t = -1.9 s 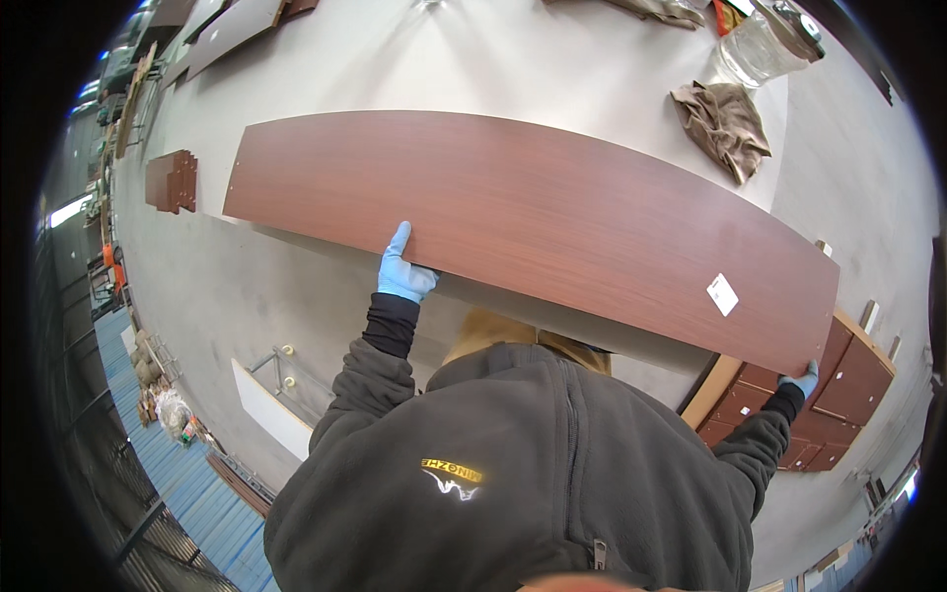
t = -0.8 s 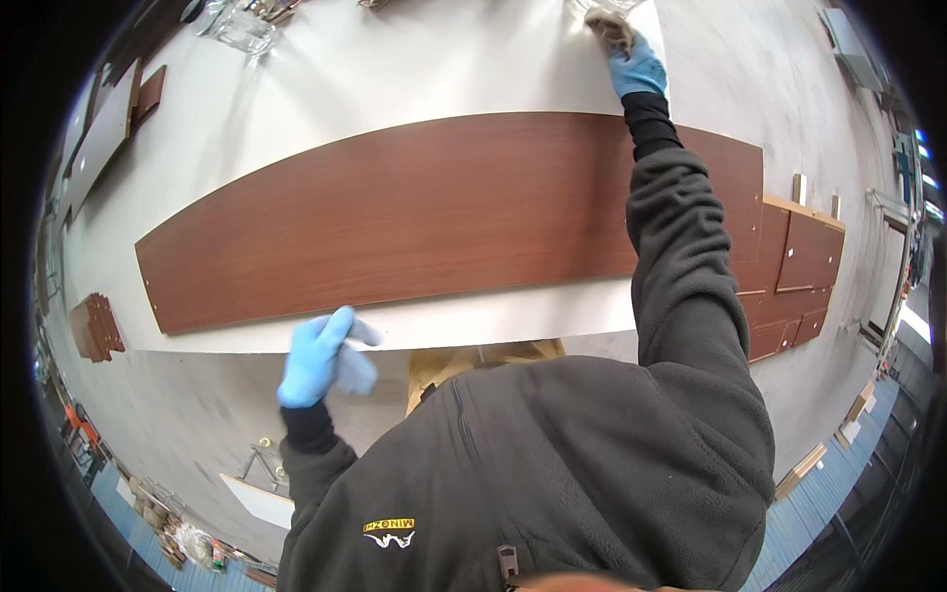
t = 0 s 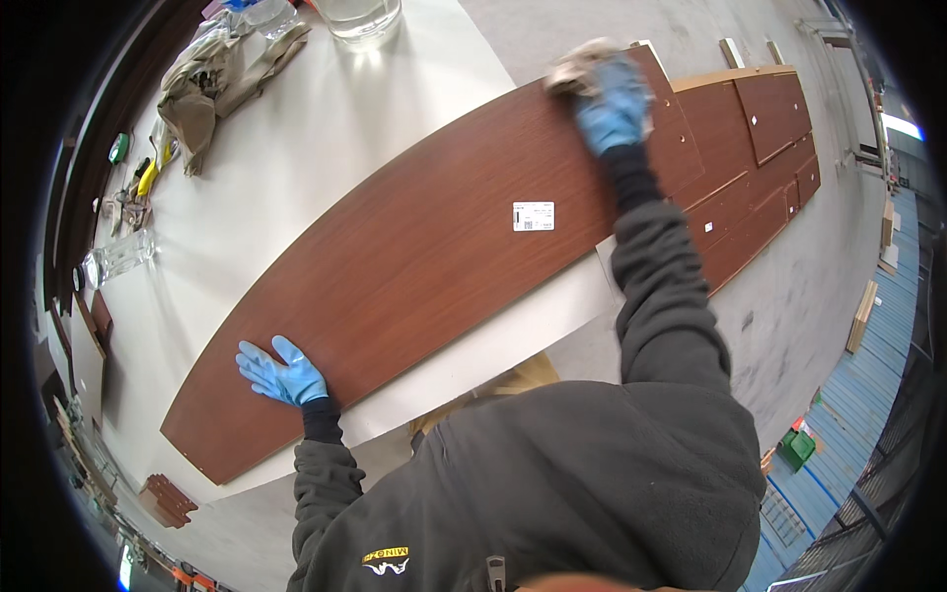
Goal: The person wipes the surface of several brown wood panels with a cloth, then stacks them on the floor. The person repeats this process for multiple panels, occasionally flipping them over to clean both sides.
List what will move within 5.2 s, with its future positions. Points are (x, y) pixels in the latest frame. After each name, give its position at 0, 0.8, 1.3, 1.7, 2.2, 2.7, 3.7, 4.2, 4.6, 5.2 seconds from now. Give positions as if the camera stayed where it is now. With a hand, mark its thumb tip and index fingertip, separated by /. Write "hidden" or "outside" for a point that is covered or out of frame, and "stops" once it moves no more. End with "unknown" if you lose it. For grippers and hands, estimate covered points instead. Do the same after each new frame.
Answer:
beige wiping cloth: (592, 77) (566, 173) (629, 166) (645, 167) (624, 183) (513, 274) (295, 292) (382, 316) (425, 306) (326, 376)
right hand: (577, 82)/(575, 63) (554, 183)/(564, 150) (618, 176)/(632, 155) (628, 176)/(654, 162) (605, 203)/(631, 177) (529, 267)/(542, 231) (308, 316)/(282, 286) (372, 323)/(365, 292) (425, 322)/(422, 291) (332, 353)/(324, 338)

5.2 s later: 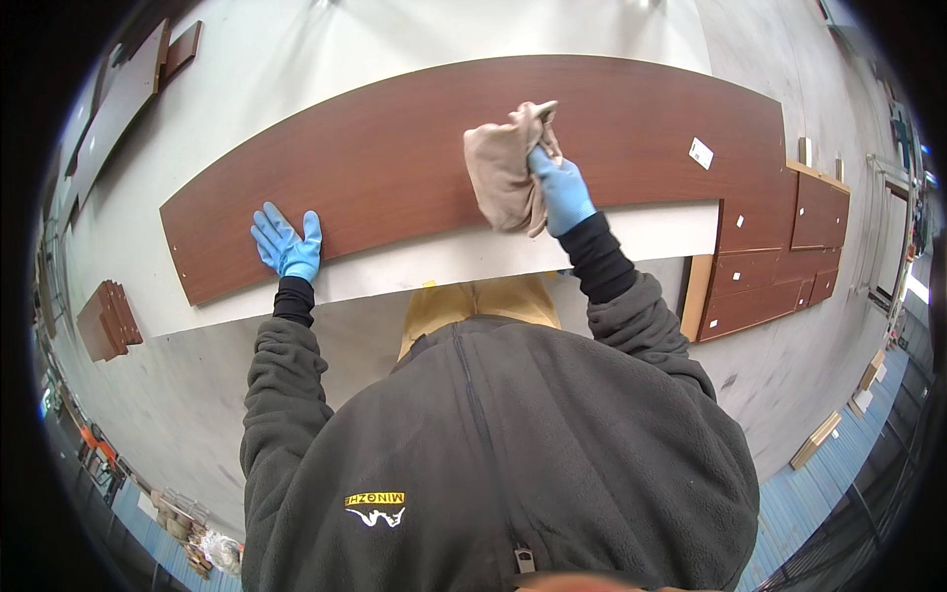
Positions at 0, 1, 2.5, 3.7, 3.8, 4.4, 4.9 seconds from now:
beige wiping cloth: (507, 169) (502, 166) (416, 171) (470, 102) (475, 104) (530, 105) (584, 145)
clear plastic bottle with black cap: hidden hidden hidden outside outside (439, 178) (514, 210)
right hand: (533, 150)/(514, 141) (519, 198)/(523, 157) (425, 214)/(405, 201) (529, 94)/(500, 82) (522, 99)/(503, 86) (558, 115)/(535, 108) (610, 150)/(582, 140)

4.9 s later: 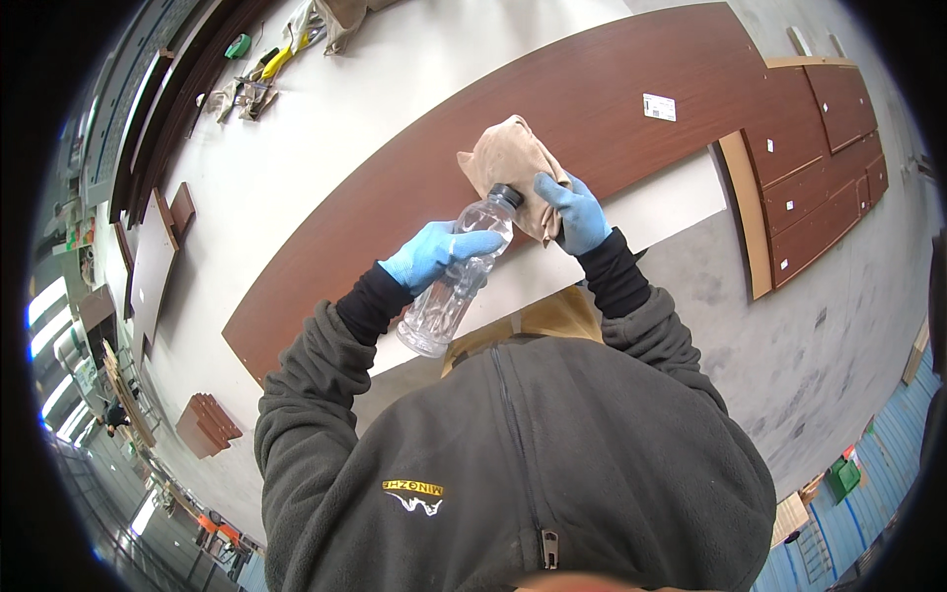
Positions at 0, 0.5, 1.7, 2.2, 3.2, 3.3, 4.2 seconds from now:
beige wiping cloth: (515, 172) (510, 178) (484, 224) (431, 258) (585, 95) (444, 150) (433, 152)
clear plastic bottle with black cap: (459, 272) (455, 272) (232, 172) (240, 177) stops
left hand: (495, 236)/(493, 251) (487, 236)/(487, 247) (248, 151)/(229, 147) (251, 160)/(233, 159) (321, 300)/(292, 305) (319, 289)/(290, 290) (396, 299)/(336, 275)
right hand: (537, 166)/(516, 165) (532, 176)/(510, 179) (470, 231)/(474, 215) (426, 287)/(420, 263) (537, 100)/(559, 64) (427, 188)/(418, 153) (421, 181)/(416, 162)

